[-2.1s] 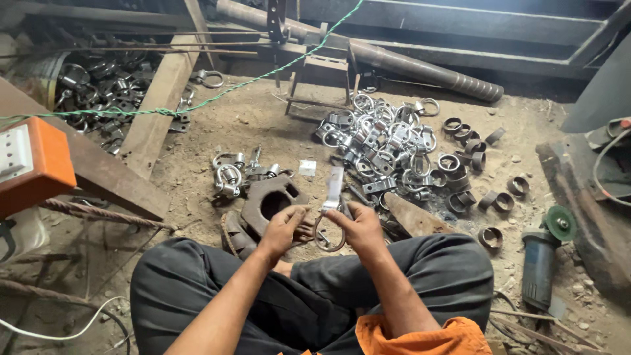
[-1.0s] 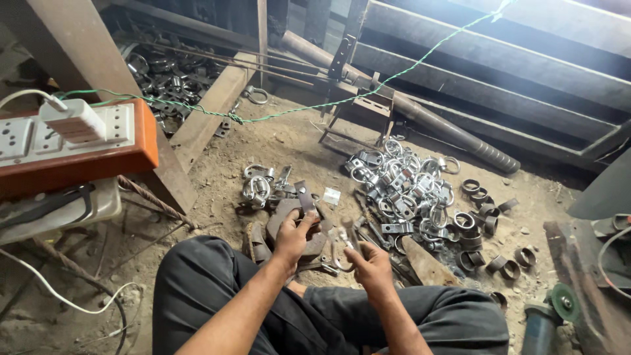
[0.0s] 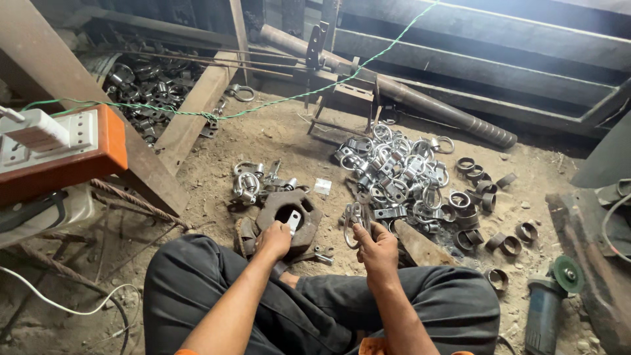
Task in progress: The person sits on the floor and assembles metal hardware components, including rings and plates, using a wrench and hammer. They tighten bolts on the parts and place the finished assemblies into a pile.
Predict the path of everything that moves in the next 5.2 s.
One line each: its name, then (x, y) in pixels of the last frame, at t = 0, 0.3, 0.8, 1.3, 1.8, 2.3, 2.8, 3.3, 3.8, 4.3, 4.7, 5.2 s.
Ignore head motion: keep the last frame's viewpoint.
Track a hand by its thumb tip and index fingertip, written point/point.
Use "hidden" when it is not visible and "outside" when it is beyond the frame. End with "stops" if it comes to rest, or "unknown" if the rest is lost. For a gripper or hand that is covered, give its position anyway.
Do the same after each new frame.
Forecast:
U-shaped steel shackle ring: (352, 228) (353, 229) (350, 227) (347, 227) (335, 236) (310, 204) (324, 241) (329, 236) (287, 202) (288, 200) (291, 209) (293, 211)
shiny folded metal plate with hole: (293, 222) (293, 220) (307, 217) stops
small silver wrench: (366, 221) (366, 222) (363, 222) (362, 220) (353, 220) (362, 224) (341, 222) (341, 221) (334, 237) stops
dark metal hammer: (376, 238) (376, 238) (376, 238) (376, 238) (376, 238) (376, 238) (376, 238) (376, 238) (367, 232) (361, 228) (366, 230) (364, 224)
left hand: (285, 223)/(281, 226) (287, 222)/(283, 225) (304, 227)/(299, 223) (304, 221)/(298, 214) (325, 227)/(325, 233) (297, 199)/(300, 204) (316, 223)/(319, 229) (326, 247)/(325, 238) (273, 199)/(282, 200) (267, 192)/(277, 194) (281, 200)/(279, 200) (287, 212)/(286, 211)
right hand: (357, 225)/(355, 224) (357, 227)/(355, 226) (354, 226)/(352, 225) (356, 225)/(352, 225) (354, 225)/(346, 227) (355, 228)/(352, 230) (338, 230)/(330, 232) (339, 227)/(335, 232) (356, 224)/(356, 227) (369, 239)/(377, 232) (378, 233)/(378, 235) (374, 227)/(375, 228)

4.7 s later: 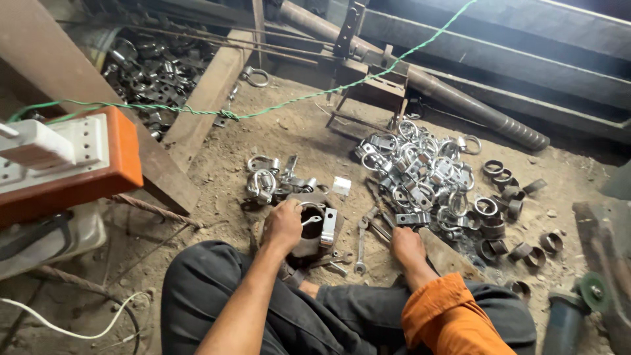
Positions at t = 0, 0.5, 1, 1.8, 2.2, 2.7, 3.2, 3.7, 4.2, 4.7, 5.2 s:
shiny folded metal plate with hole: (328, 226) (328, 226) (328, 226) (330, 233) (336, 239) hidden hidden hidden (363, 275) stops
dark metal hammer: (387, 238) (386, 231) (364, 217) (366, 244) (360, 235) (376, 230) (359, 231) (344, 241) (406, 253) (410, 244) (393, 251)
left hand: (299, 205)/(297, 204) (305, 216)/(303, 215) (304, 218)/(304, 213) (305, 218)/(303, 213) (303, 218)/(302, 213) (303, 218)/(301, 215) (306, 220)/(303, 216) (304, 219)/(302, 215) (305, 220)/(302, 218) (299, 211)/(298, 212) (299, 212)/(300, 213)
right hand: (397, 236)/(396, 239) (393, 230)/(393, 231) (371, 224)/(374, 228) (370, 242)/(376, 239) (364, 235)/(368, 235) (366, 230)/(349, 238) (353, 231)/(346, 243) (345, 241)/(338, 248) (432, 244)/(409, 247) (392, 249)/(394, 260) (375, 250)/(381, 260)

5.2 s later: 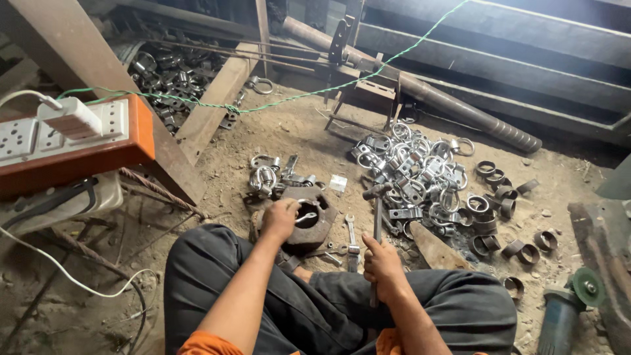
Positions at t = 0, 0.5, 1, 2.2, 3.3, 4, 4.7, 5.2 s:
U-shaped steel shackle ring: (306, 211) (308, 208) (314, 207) (354, 222) (312, 209) stops
dark metal hammer: (378, 232) (504, 195) (372, 192) (409, 215) (521, 191) (418, 184) (394, 209) (537, 195)
left hand: (298, 204)/(299, 206) (303, 214)/(301, 211) (299, 214)/(301, 215) (350, 234)/(349, 222) (310, 214)/(306, 212) (304, 208)/(303, 209) (296, 206)/(298, 212) (305, 213)/(304, 212)
right hand: (365, 236)/(371, 246) (535, 209)/(498, 217) (370, 224)/(371, 230) (359, 224)/(361, 228) (537, 220)/(497, 228) (412, 216)/(403, 229) (388, 227)/(386, 242) (587, 214)/(530, 224)

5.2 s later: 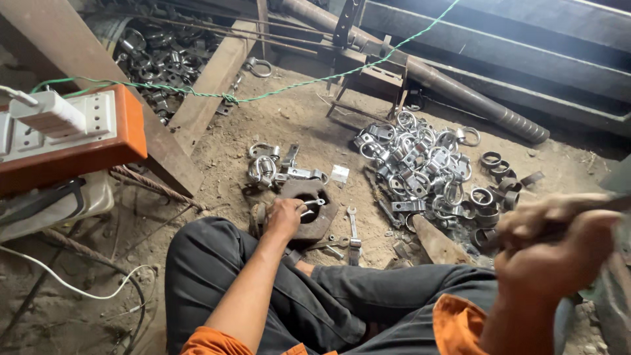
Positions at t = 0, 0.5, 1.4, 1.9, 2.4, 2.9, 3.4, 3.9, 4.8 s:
U-shaped steel shackle ring: (311, 206) (309, 200) (329, 200) (334, 214) (332, 220) (329, 235) (327, 244) stops
shiny folded metal plate with hole: (354, 251) (354, 251) (354, 251) (355, 247) (357, 242) (365, 228) (355, 238) (357, 232) (360, 228)
dark metal hammer: (582, 219) (389, 197) (383, 216) (365, 208) stops
left hand: (305, 207)/(304, 206) (303, 207)/(300, 204) (313, 201)/(322, 199) (323, 219)/(332, 200) (330, 201)/(335, 208) (332, 220)/(336, 225) (335, 226)/(338, 230) (340, 227)/(347, 230) (345, 234)/(347, 231)
right hand: (613, 223)/(548, 230) (384, 215)/(377, 230) (393, 234)/(395, 230) (346, 255)/(370, 247) (359, 234)/(366, 239) (362, 238)/(364, 224) (354, 252)/(355, 231) (355, 249)/(354, 227) (352, 248)/(346, 221)

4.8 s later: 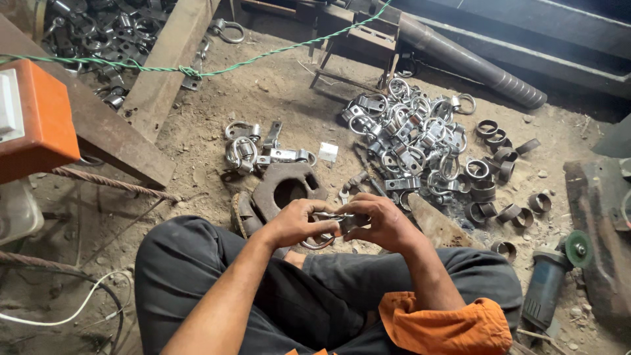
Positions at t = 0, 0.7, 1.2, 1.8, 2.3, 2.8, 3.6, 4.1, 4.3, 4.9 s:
U-shaped steel shackle ring: (318, 235) (313, 218) (318, 214) (313, 216) (315, 225) (322, 227) (318, 215) (324, 226) (320, 235) (304, 199)
shiny folded metal plate with hole: (352, 222) (331, 182) (331, 167) (322, 166) (320, 178) (332, 183) (324, 169) (327, 175) (318, 181) (284, 162)
small steel bolt: (323, 239) (323, 239) (330, 224) (341, 201) (338, 213) (342, 216) (335, 196) (337, 200) (327, 207) (319, 195)
left hand: (335, 225)/(336, 220) (319, 195)/(325, 198) (314, 187)/(327, 188) (311, 191)/(322, 185) (310, 199)/(320, 202) (325, 209)/(330, 198) (324, 197)/(323, 181) (306, 195)/(327, 192) (301, 192)/(332, 196) (306, 178)/(295, 180)
right hand: (343, 241)/(336, 212) (345, 201)/(356, 189) (327, 230)/(326, 230) (343, 210)/(346, 209) (343, 219)/(344, 216) (345, 216)/(347, 212) (335, 209)/(341, 191) (336, 217)/(337, 194) (332, 224)/(325, 204) (340, 216)/(343, 208)

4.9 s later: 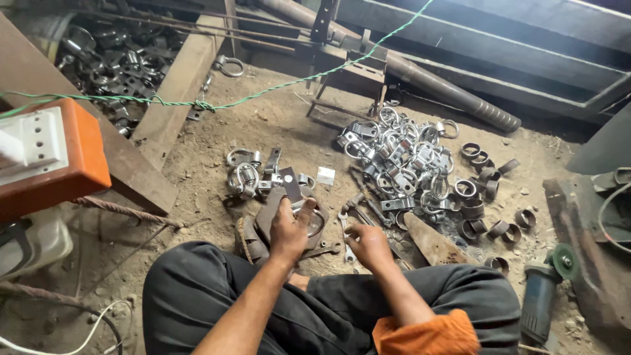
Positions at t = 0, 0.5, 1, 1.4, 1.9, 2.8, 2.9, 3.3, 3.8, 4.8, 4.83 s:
U-shaped steel shackle ring: (312, 222) (325, 225) (315, 240) (303, 249) (329, 267) (320, 264) (321, 265) (320, 264) (317, 266) (325, 304) (325, 305)
shiny folded metal plate with hole: (291, 187) (315, 190) (306, 200) (292, 209) (320, 221) (310, 220) (311, 221) (309, 218) (307, 221) (298, 243) (297, 243)
small steel bolt: (327, 218) (322, 210) (315, 222) (303, 232) (327, 246) (322, 243) (321, 244) (321, 242) (320, 245) hidden hidden
small steel nut: hidden hidden hidden hidden (334, 252) (327, 247) (325, 246) (326, 245) (322, 247) hidden hidden
left hand: (314, 202)/(301, 205) (313, 199)/(319, 207) (304, 209)/(311, 215) (292, 219)/(292, 228) (316, 230)/(326, 242) (314, 229)/(319, 239) (316, 231)/(321, 240) (313, 228)/(319, 240) (312, 231)/(319, 238) (311, 253)/(320, 258) (310, 253)/(319, 259)
right hand: (344, 238)/(346, 231) (328, 246)/(330, 240) (330, 248)/(331, 243) (328, 247)/(331, 242) (336, 255)/(336, 254) (328, 252)/(331, 246) (329, 249)/(333, 246) (338, 240)/(330, 244) (335, 255)/(333, 241) (321, 280)/(330, 276) (321, 282)/(329, 277)

